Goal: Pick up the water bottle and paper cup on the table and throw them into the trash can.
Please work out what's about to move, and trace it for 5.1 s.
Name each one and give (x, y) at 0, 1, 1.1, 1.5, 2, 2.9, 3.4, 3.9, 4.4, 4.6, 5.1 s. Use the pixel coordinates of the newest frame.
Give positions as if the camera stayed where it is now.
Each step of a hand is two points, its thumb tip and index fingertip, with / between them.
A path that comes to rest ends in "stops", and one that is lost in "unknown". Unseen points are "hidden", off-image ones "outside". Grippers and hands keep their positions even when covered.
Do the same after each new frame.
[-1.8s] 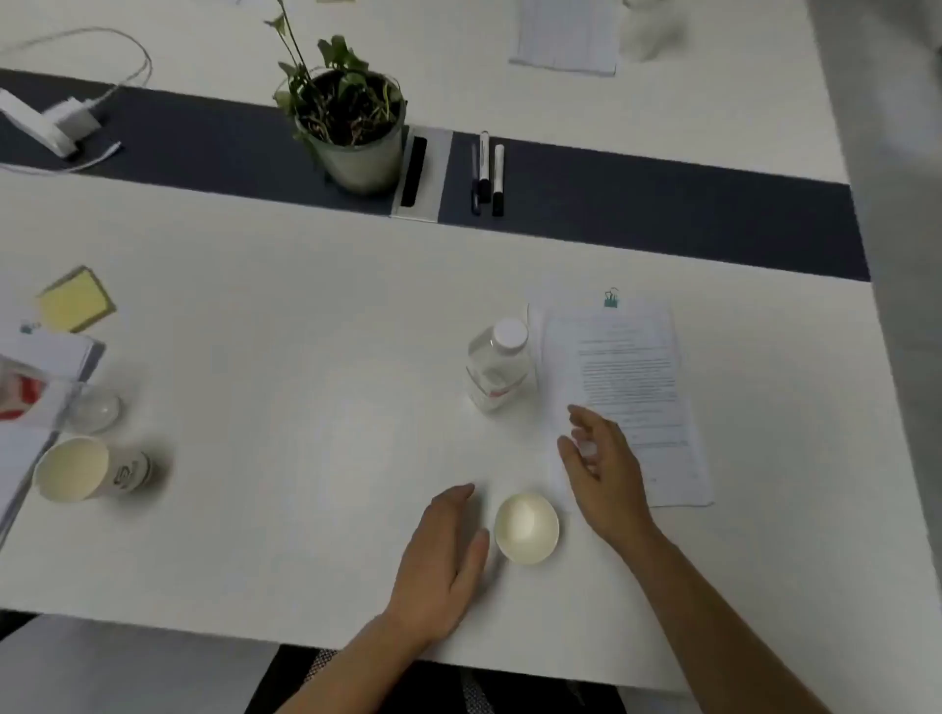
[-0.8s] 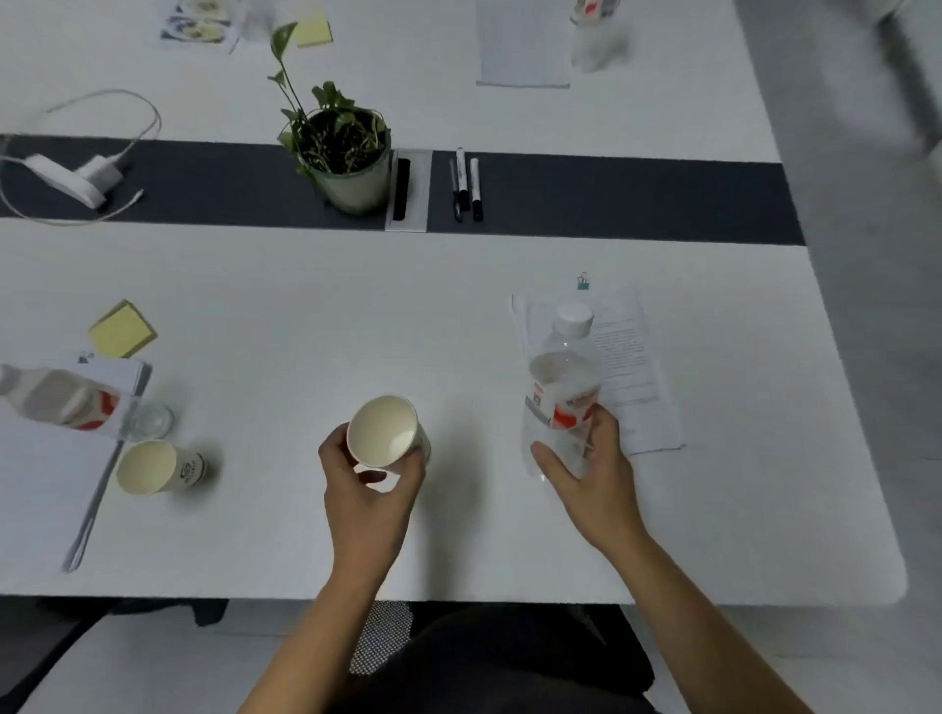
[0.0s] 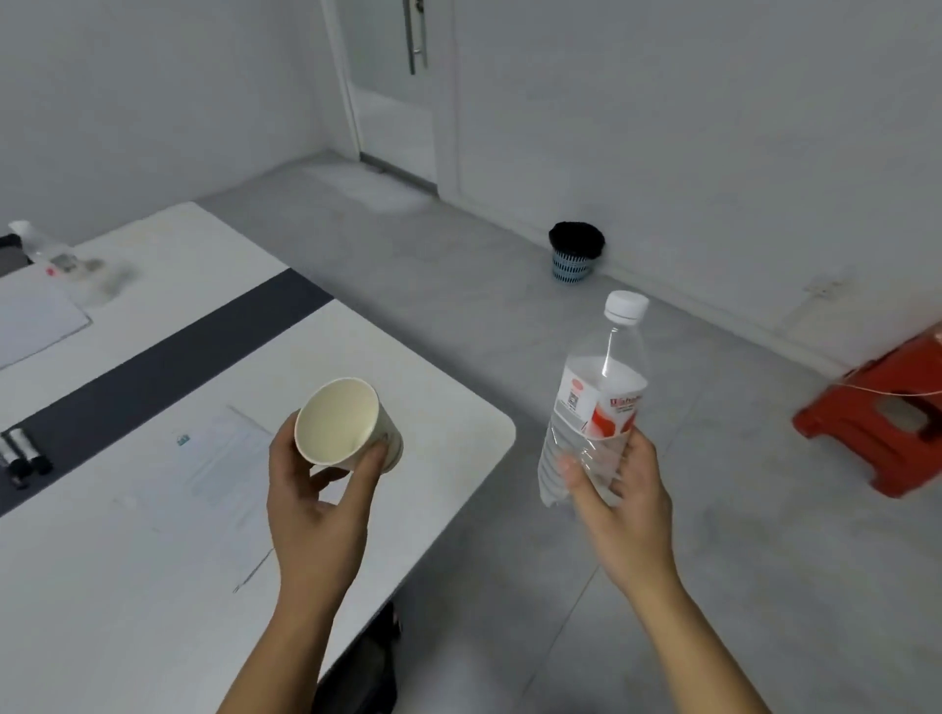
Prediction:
clear water bottle with red and white label: (595, 405) (733, 148) (731, 141) (678, 92) (622, 110) (576, 222) (576, 222) hidden hidden hidden hidden
white paper cup: (347, 427) (632, 151) (637, 140) (622, 87) (583, 124) (566, 237) (566, 237) hidden hidden hidden hidden
left hand: (383, 453)/(325, 408) (648, 152)/(622, 142) (652, 141)/(627, 135) (634, 86)/(612, 83) (593, 125)/(580, 120) (569, 229)/(563, 235) (568, 106)/(561, 109) (585, 104)/(577, 97) (665, 150)/(662, 143) (692, 194)/(694, 177) (726, 292)/(734, 288)
right hand: (563, 463)/(600, 417) (717, 174)/(734, 172) (712, 162)/(729, 167) (668, 107)/(680, 104) (615, 126)/(626, 119) (580, 236)/(590, 234) (593, 113)/(594, 113) (610, 94)/(600, 86) (609, 120)/(589, 112) (610, 155)/(596, 142) (601, 238)/(576, 233)

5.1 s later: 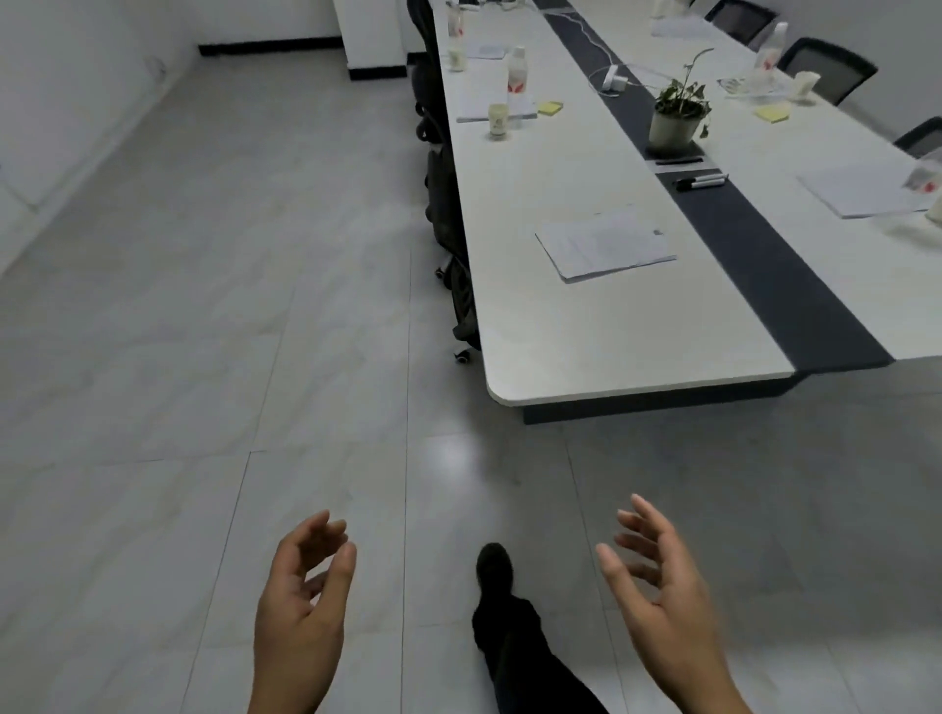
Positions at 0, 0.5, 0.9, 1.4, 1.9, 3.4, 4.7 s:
clear water bottle with red and white label: (517, 78) (517, 78) (517, 78) (517, 78) (517, 78) (485, 6) (350, 100)
white paper cup: (497, 121) (497, 121) (497, 121) (497, 121) (497, 121) (485, 71) (253, 191)
left hand: (348, 553)/(335, 520) (268, 260)/(254, 238) (260, 148)/(254, 140) (345, 71)/(345, 64) (406, 34)/(409, 29) (477, 5)/(490, 0) (330, 100)/(361, 93)
right hand: (601, 556)/(627, 499) (429, 235)/(441, 206) (373, 149)/(386, 125) (415, 96)/(435, 87) (457, 54)/(476, 47) (478, 55)/(498, 56) (268, 161)/(235, 166)

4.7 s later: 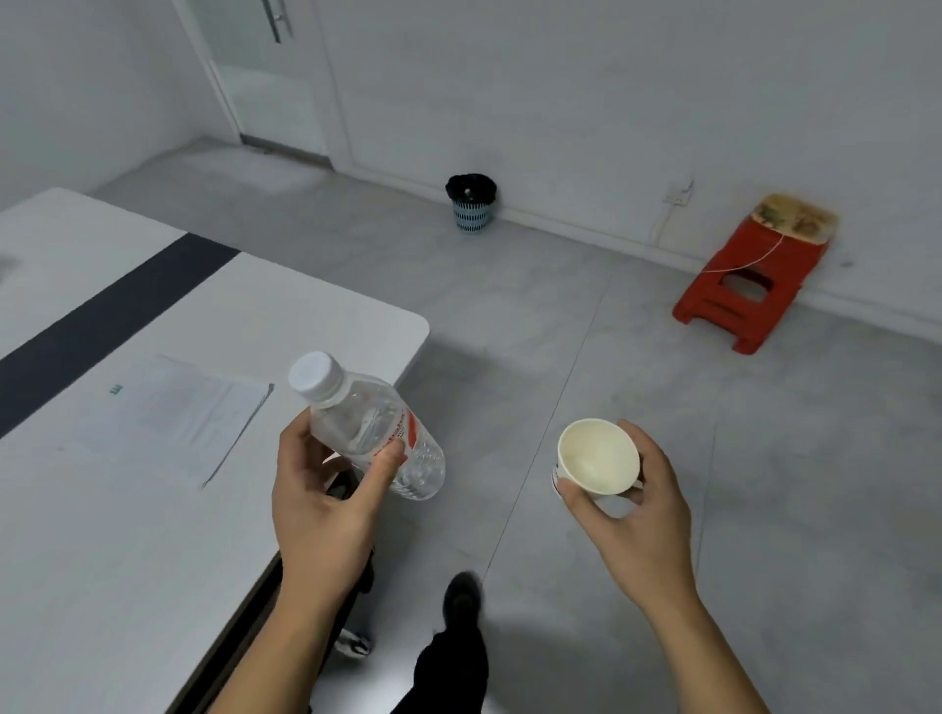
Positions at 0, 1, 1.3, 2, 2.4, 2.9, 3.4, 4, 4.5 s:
clear water bottle with red and white label: (371, 428) (505, 51) (483, 15) (469, 3) (465, 42) (463, 158) (464, 179) stops
white paper cup: (596, 459) (576, 112) (544, 69) (512, 48) (502, 76) (488, 179) (481, 199) (481, 199) hidden
left hand: (403, 448)/(347, 408) (518, 53)/(496, 39) (495, 14)/(474, 7) (477, 1)/outside (472, 41)/(456, 40) (468, 157)/(456, 160) (462, 157)/(453, 164) (417, 14)/(402, 21) (466, 53)/(455, 56)
right hand: (561, 488)/(616, 426) (563, 104)/(583, 85) (535, 60)/(548, 43) (502, 34)/(514, 23) (495, 59)/(502, 55) (481, 166)/(489, 165) (479, 161)/(485, 160) (453, 19)/(448, 17) (459, 53)/(443, 48)

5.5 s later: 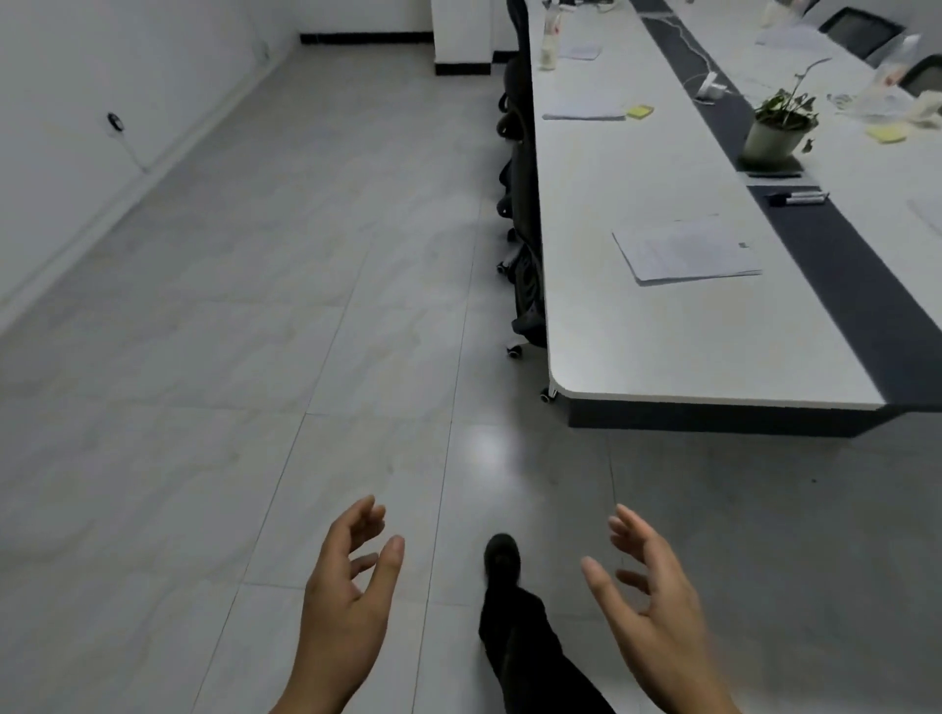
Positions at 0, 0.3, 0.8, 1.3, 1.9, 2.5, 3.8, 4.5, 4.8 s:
clear water bottle with red and white label: (551, 25) (551, 25) (551, 25) (551, 25) (551, 25) (551, 25) outside outside outside
white paper cup: (548, 57) (548, 57) (548, 57) (548, 57) (548, 57) (548, 57) (551, 30) (490, 3) (447, 7)
left hand: (395, 544)/(379, 501) (384, 296)/(372, 271) (313, 141)/(301, 131) (358, 59)/(355, 49) (395, 4)/outside outside outside outside outside
right hand: (586, 569)/(615, 509) (501, 323)/(521, 292) (406, 161)/(417, 141) (416, 78)/(431, 67) (438, 17)/(448, 8) (505, 1)/outside (545, 15)/(560, 18) outside outside

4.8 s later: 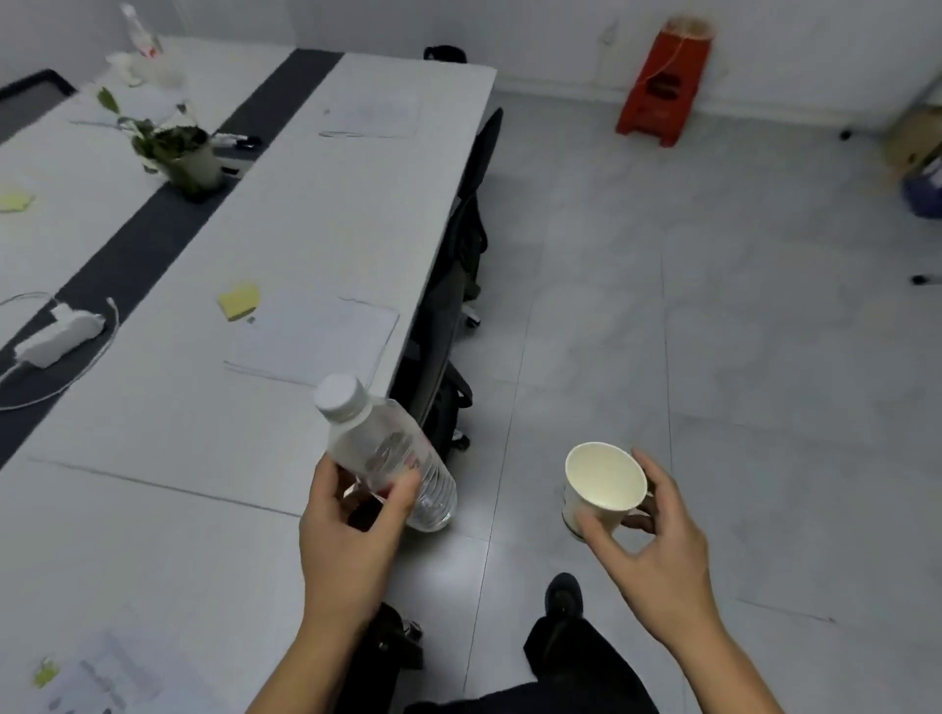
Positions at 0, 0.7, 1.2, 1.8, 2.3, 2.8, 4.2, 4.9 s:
clear water bottle with red and white label: (389, 453) (606, 208) (643, 7) outside outside outside (431, 8) (437, 48)
white paper cup: (602, 489) (712, 270) (727, 57) outside outside outside (454, 27) (447, 58)
left hand: (425, 480)/(387, 447) (632, 215)/(585, 204) (660, 13)/(636, 2) outside outside outside (435, 5)/(428, 12) (440, 31)/(433, 38)
right hand: (576, 522)/(627, 454) (714, 269)/(743, 235) (727, 44)/(752, 23) outside outside outside (451, 13)/(454, 13) (451, 28)/(453, 33)

